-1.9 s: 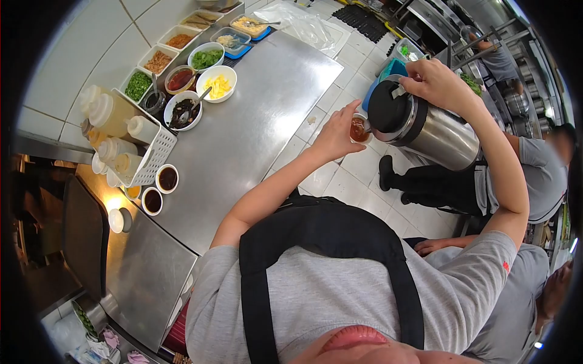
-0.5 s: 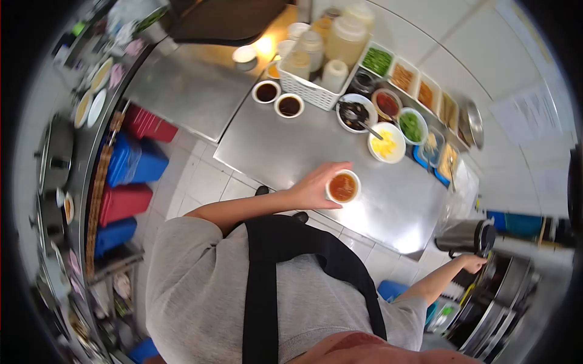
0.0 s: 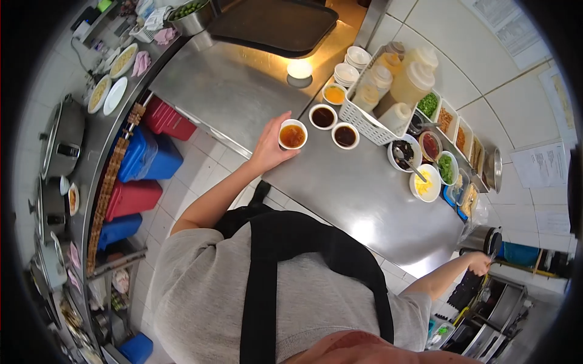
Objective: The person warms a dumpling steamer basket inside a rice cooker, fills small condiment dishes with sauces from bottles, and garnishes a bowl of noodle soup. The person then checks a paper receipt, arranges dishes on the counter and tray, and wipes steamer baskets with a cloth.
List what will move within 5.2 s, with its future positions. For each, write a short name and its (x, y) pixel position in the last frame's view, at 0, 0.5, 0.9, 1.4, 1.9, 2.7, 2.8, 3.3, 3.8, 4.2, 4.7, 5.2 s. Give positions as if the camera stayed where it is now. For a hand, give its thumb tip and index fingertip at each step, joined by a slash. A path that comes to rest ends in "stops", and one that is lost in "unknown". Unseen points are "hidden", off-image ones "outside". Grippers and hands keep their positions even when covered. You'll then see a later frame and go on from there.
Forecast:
small white sauce dish (amber sauce): (292, 136) (279, 99) stops
small white sauce dish (red sauce): (299, 70) (299, 70) (300, 70) (307, 73) (284, 88) (264, 85) (265, 85) (280, 81) (313, 65) (310, 61) stops
small white sauce dish (brown sauce): hidden hidden hidden hidden hidden hidden hidden hidden hidden (345, 71) (345, 71) (276, 54)
orange squeeze bottle of red sauce: (389, 64) (389, 64) (380, 66) (388, 55) (324, 153) (291, 63) (293, 64) (309, 112) (387, 24) (382, 60) stops
large squeeze bottle of brown sauce: (410, 86) (410, 86) (410, 86) (410, 86) (410, 86) (410, 86) (410, 86) (410, 86) (410, 86) (410, 86) (422, 81) (396, 61)
left hand: (297, 150)/(290, 113) (278, 111)/(280, 79) (284, 82)/(282, 57) (302, 81)/(304, 52) (267, 96)/(290, 61) (252, 95)/(272, 59) (253, 95)/(273, 59) (269, 95)/(291, 59) (312, 78)/(316, 53) (334, 79)/(341, 77) (340, 75)/(342, 74) (269, 61)/(272, 58)
right hand: (489, 259)/(485, 263) (392, 48)/(401, 39) (385, 67)/(392, 50) (412, 52)/(452, 37) (305, 146)/(346, 157) (283, 69)/(280, 63) (286, 69)/(283, 63) (305, 127)/(315, 104) (371, 27)/(417, 21) (382, 59)/(401, 55) (409, 66)/(457, 68) (350, 44)/(426, 42)

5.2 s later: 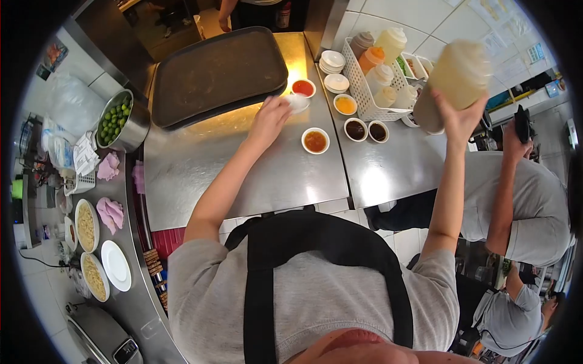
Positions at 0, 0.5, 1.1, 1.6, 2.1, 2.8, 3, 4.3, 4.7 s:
small white sauce dish (brown sauce): (296, 103) (256, 141) (267, 143) (296, 136) (297, 114) (303, 112) (308, 110) stops
large squeeze bottle of brown sauce: (451, 86) (323, 127) (345, 128) (349, 146) (395, 156) (400, 163) (401, 162) (373, 164) (386, 174)
left hand: (289, 114)/(289, 109) (266, 156)/(248, 119) (276, 156)/(261, 114) (304, 153)/(291, 105) (301, 124)/(293, 93) (298, 121)/(291, 96) (302, 117)/(295, 95) (317, 181)/(322, 178) (302, 172)/(307, 161)
right hand: (433, 89)/(473, 76) (336, 149)/(324, 106) (332, 135)/(306, 115) (362, 164)/(353, 130) (383, 166)/(414, 142) (388, 171)/(423, 156) (388, 169)/(421, 155) (383, 184)/(382, 144) (379, 180)/(365, 156)

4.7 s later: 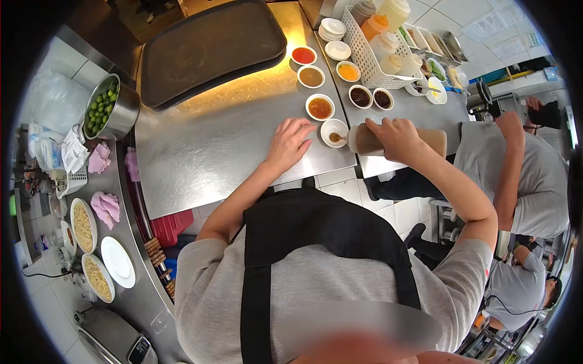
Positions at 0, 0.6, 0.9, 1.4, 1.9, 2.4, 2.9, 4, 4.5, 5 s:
large squeeze bottle of brown sauce: (397, 141) (406, 139) (390, 157) (469, 65) (414, 27) (409, 37) stops
large squeeze bottle of yellow sauce: (394, 13) (394, 13) (394, 13) (394, 13) (394, 13) (394, 13) (394, 13) (394, 13) (388, 7) (427, 7)
left hand: (309, 141)/(314, 129) (295, 138)/(297, 127) (287, 139)/(288, 127) (274, 133)/(272, 121) (226, 164)/(218, 154) (201, 160)/(193, 150) (205, 147)/(208, 159) (253, 115)/(251, 126) (294, 102)/(290, 110) (292, 113)/(288, 122)
right hand: (390, 147)/(374, 122) (399, 141)/(390, 125) (389, 166)/(381, 133) (461, 64)/(482, 58) (402, 21)/(431, 23) (439, 11)/(462, 11) (406, 55)/(403, 62) (405, 6)/outside (395, 4)/outside (449, 6)/(466, 9)

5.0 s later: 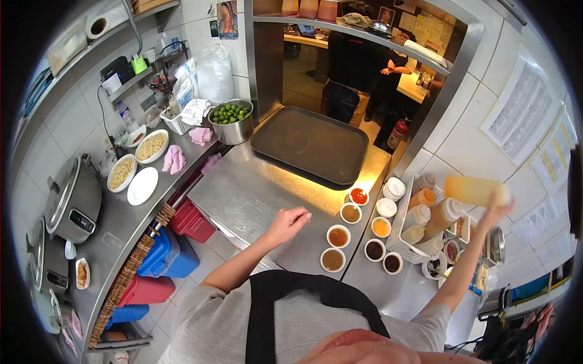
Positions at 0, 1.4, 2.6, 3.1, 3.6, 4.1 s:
small white sauce dish (yellow sauce): hidden (392, 207) (362, 272) stops
large squeeze bottle of yellow sauce: (475, 191) (407, 306) (399, 303) (403, 303) (388, 312) (483, 188)
left hand: (309, 215)/(304, 220) (387, 207)/(387, 206) (300, 223)/(306, 218) (298, 222)/(304, 217) (300, 222)/(305, 216) (282, 215)/(283, 208)
right hand: (494, 191)/(511, 195) (397, 301)/(430, 323) (389, 309)/(389, 277) (393, 309)/(393, 276) (382, 321)/(403, 289) (482, 186)/(501, 186)

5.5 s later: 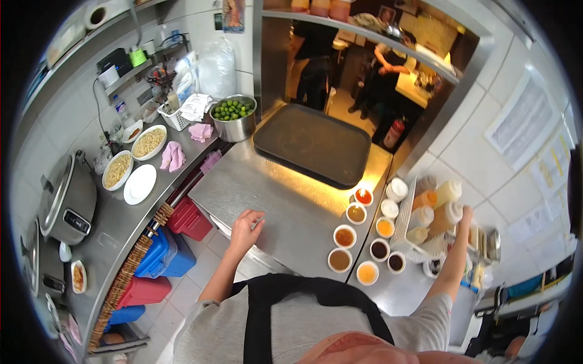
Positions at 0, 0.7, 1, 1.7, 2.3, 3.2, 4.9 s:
left hand: (263, 222)/(263, 215) (315, 221)/(319, 215) (376, 212)/(381, 213) (380, 205)/(385, 206) (319, 203)/(323, 197) (313, 228)/(319, 223) (402, 13)/(402, 12)
right hand: (459, 207)/(458, 208) (369, 272)/(368, 274) (372, 275)/(370, 272) (469, 200)/(480, 195) (454, 183)/(463, 173) (402, 323)/(396, 323) outside

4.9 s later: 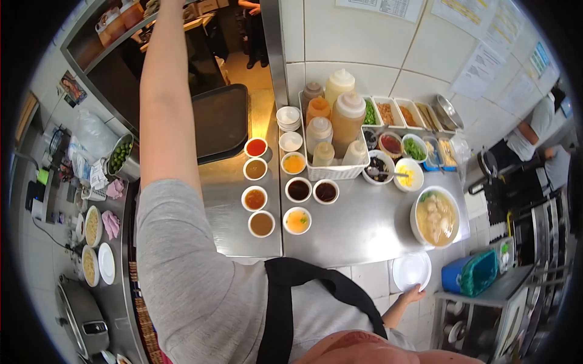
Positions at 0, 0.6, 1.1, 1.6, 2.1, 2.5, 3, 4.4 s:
round white plate: (412, 270) (372, 267) (330, 273) (293, 313) stops
white paper napkin: hidden (186, 116) (274, 197) (334, 228) (322, 234) (355, 265) (375, 230) (383, 227)
left hand: outside (228, 80)/(247, 64) (313, 180)/(328, 188) (324, 214)/(340, 210) (339, 250)/(350, 235) (320, 208)/(329, 202) (366, 230)/(367, 220) (413, 233)/(426, 191)
right hand: (419, 284)/(422, 285) (394, 259)/(404, 258) (360, 242)/(380, 228) (370, 277)/(366, 260) (356, 251)/(357, 241) (391, 261)/(387, 254) (393, 235)/(392, 229) (445, 249)/(460, 210)

